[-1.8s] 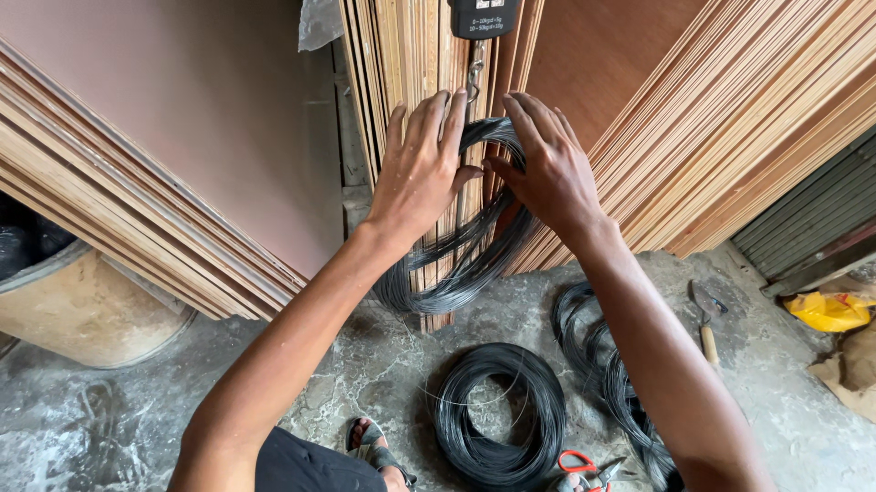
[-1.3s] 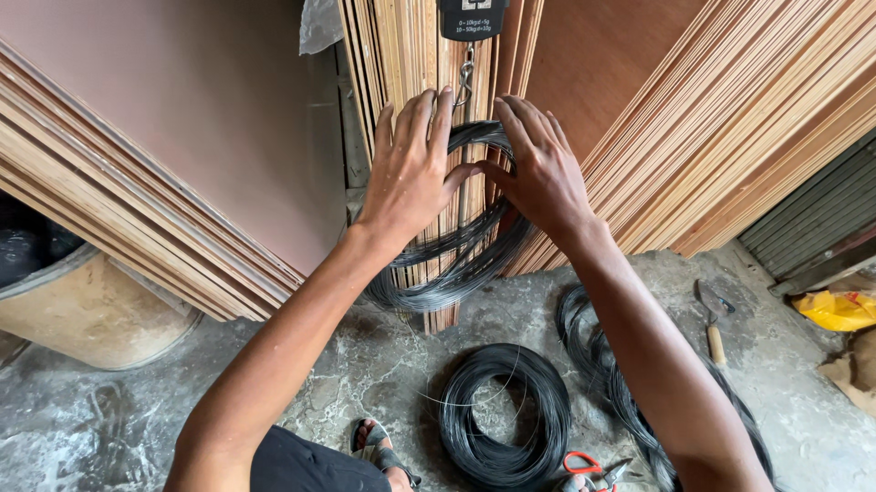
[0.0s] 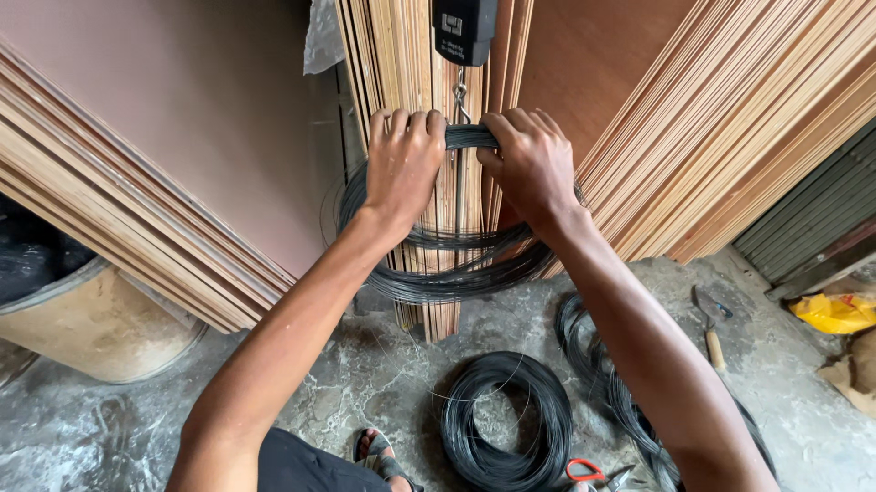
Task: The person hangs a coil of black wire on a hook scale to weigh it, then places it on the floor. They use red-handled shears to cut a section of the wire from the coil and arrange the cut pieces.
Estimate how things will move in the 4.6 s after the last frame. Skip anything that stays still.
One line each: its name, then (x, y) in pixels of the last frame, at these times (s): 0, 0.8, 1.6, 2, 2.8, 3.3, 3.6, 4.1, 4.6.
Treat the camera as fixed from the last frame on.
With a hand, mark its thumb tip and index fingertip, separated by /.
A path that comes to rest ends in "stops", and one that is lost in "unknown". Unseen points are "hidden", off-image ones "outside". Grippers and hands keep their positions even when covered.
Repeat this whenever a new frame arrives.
loose coil of black wire: (458, 216) (435, 344) (422, 385) (413, 399) (418, 378) (425, 375) stops
left hand: (428, 147)/(435, 118) (437, 286)/(444, 278) (433, 373)/(433, 369) (424, 384)/(421, 378) (423, 370)/(422, 368) (427, 368)/(429, 364) (426, 369)/(429, 367) (426, 370)/(428, 371) (421, 373)/(420, 375)
right hand: (475, 155)/(485, 120) (467, 335)/(467, 295) (429, 399)/(427, 397) (447, 435)/(445, 447) (413, 403)/(410, 398) (430, 387)/(426, 392) (433, 387)/(428, 394) (428, 389)/(430, 394) (488, 368)/(484, 370)

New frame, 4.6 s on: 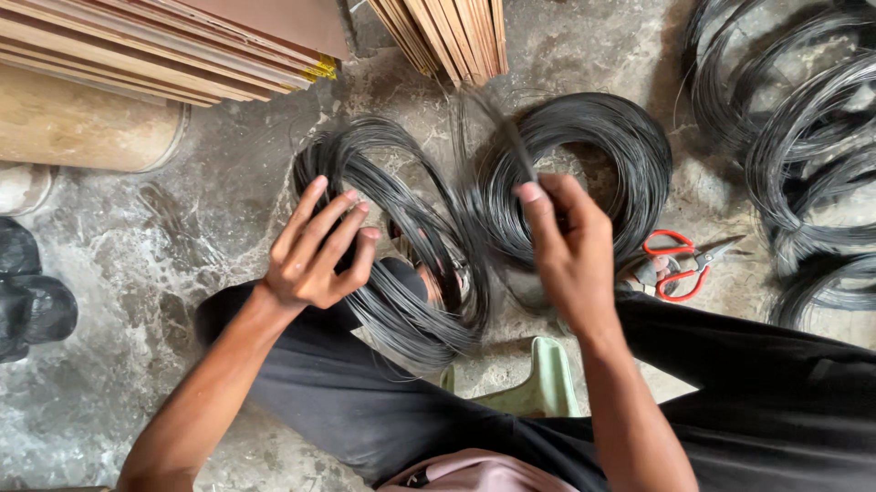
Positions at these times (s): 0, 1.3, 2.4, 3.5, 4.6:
loose coil of black wire: (393, 239) (389, 237) (371, 249) (358, 222) (407, 228)
thin bundle of black wire loops: (509, 198) (429, 224) (526, 183) (579, 182) hidden
left hand: (380, 226)/(376, 234) (384, 225)/(386, 237) (356, 239)/(354, 247) (335, 227)/(329, 233) (398, 235)/(401, 245)
right hand: (525, 191)/(519, 192) (412, 268)/(414, 273) (568, 176)/(555, 195) (652, 181)/(628, 198) (575, 204)/(577, 209)

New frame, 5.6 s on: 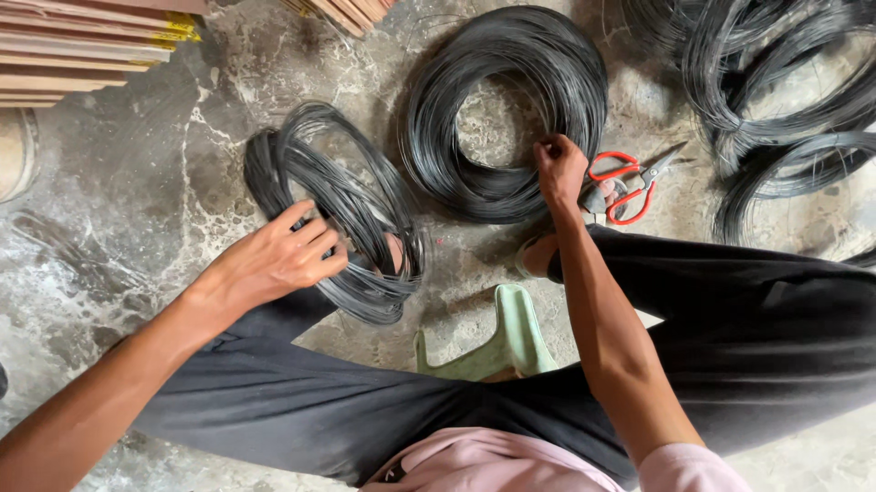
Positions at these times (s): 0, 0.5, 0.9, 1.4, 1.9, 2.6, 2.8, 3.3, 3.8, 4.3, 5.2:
loose coil of black wire: (335, 212) (324, 226) (299, 233) (268, 214) (256, 204) (252, 219) (258, 233) (257, 240) (253, 236) (270, 236) (269, 239)
red-handled shears: (634, 182) (633, 172) (634, 170) (530, 218) (430, 263) (395, 226) (398, 219) (398, 213) (401, 214) (410, 229) (422, 215)
left hand: (334, 243)/(328, 249) (298, 255)/(303, 266) (276, 246)/(279, 261) (253, 228)/(253, 235) (247, 215)/(249, 224) (240, 240)/(247, 250) (245, 257)/(253, 267) (257, 269)/(282, 258) (268, 267)/(280, 251) (285, 268)/(296, 252) (276, 278)/(290, 269)
right hand: (535, 142)/(541, 141) (620, 165)/(653, 191) (616, 172)/(649, 185) (523, 202)/(530, 199) (423, 251)/(429, 280) (375, 204)/(386, 235) (382, 199)/(386, 230) (386, 209)/(406, 247) (381, 206)/(401, 250) (389, 222)/(411, 251) (421, 192)/(404, 217)

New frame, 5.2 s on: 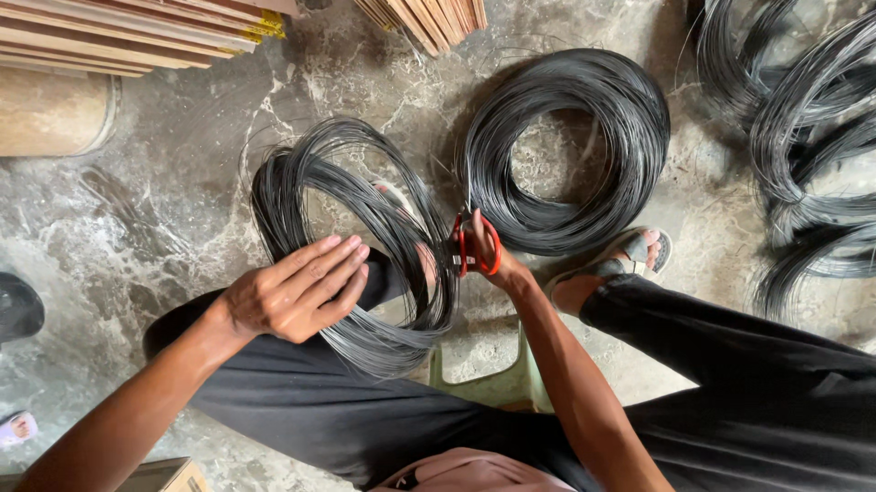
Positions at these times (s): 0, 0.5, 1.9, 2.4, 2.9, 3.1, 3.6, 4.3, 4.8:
loose coil of black wire: (356, 243) (367, 265) (369, 262) (352, 253) (367, 257) (365, 249) (356, 264) (356, 256) (354, 276)
red-handled shears: (474, 235) (472, 229) (483, 226) (493, 227) (493, 229) (487, 234) (490, 220) (488, 224) (493, 214)
left hand: (358, 281)/(368, 274) (368, 305)/(378, 296) (364, 297)/(372, 291) (351, 283)/(355, 287) (367, 292)/(371, 290) (366, 285)/(368, 282) (357, 293)/(358, 295) (356, 290)/(361, 283) (354, 310)/(360, 303)
right hand: (475, 212)/(452, 233) (463, 203)/(455, 239) (455, 220)/(459, 246) (486, 204)/(469, 237) (479, 212)/(476, 244) (492, 212)/(459, 240) (498, 198)/(462, 227) (502, 209)/(458, 229) (514, 193)/(465, 220)

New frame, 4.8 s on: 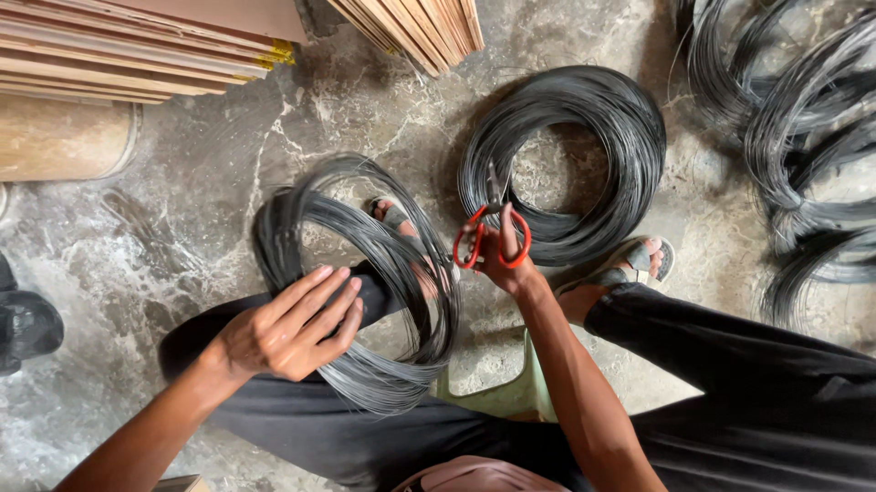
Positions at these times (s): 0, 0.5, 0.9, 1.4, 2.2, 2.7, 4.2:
loose coil of black wire: (356, 280) (371, 255) (384, 236) (391, 241) (367, 254) stops
red-handled shears: (493, 224) (493, 234) (492, 244) (500, 239) (536, 219) (519, 225) (514, 289)
left hand: (356, 312)/(362, 306) (369, 279)/(376, 272) (381, 261)/(387, 254) (384, 261)/(391, 253) (355, 271)/(358, 265) (362, 282)/(365, 276) (369, 278)/(376, 271)
right hand: (512, 204)/(466, 231) (461, 222)/(468, 251) (456, 231)/(471, 263) (482, 232)/(472, 241) (562, 210)/(501, 219) (533, 199)/(492, 229) (501, 295)/(511, 329)

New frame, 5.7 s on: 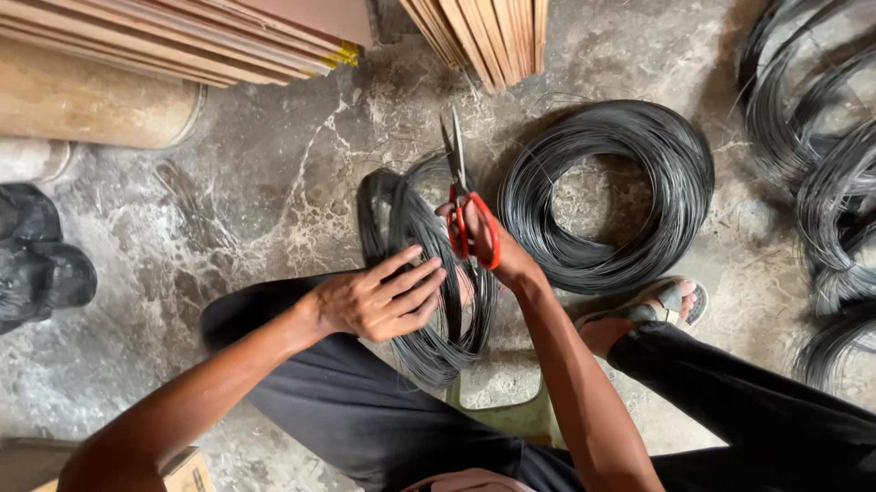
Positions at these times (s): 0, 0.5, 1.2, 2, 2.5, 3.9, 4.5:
loose coil of black wire: (426, 267) (416, 261) (434, 277) (427, 261) (450, 251) (432, 352) (467, 383)
red-handled shears: (465, 202) (497, 219) (515, 214) (559, 269) (693, 276) (616, 409) hidden
left hand: (431, 308)/(441, 295) (420, 315)/(429, 301) (432, 328)/(441, 314) (427, 298)/(435, 289) (446, 288)/(451, 281) (451, 311)/(472, 299) (490, 308)/(496, 293)
right hand: (467, 202)/(441, 215) (498, 217)/(465, 226) (499, 209)/(489, 229) (546, 251)/(555, 251) (669, 265)/(700, 278) (435, 388)/(453, 371) (458, 400)/(497, 388)

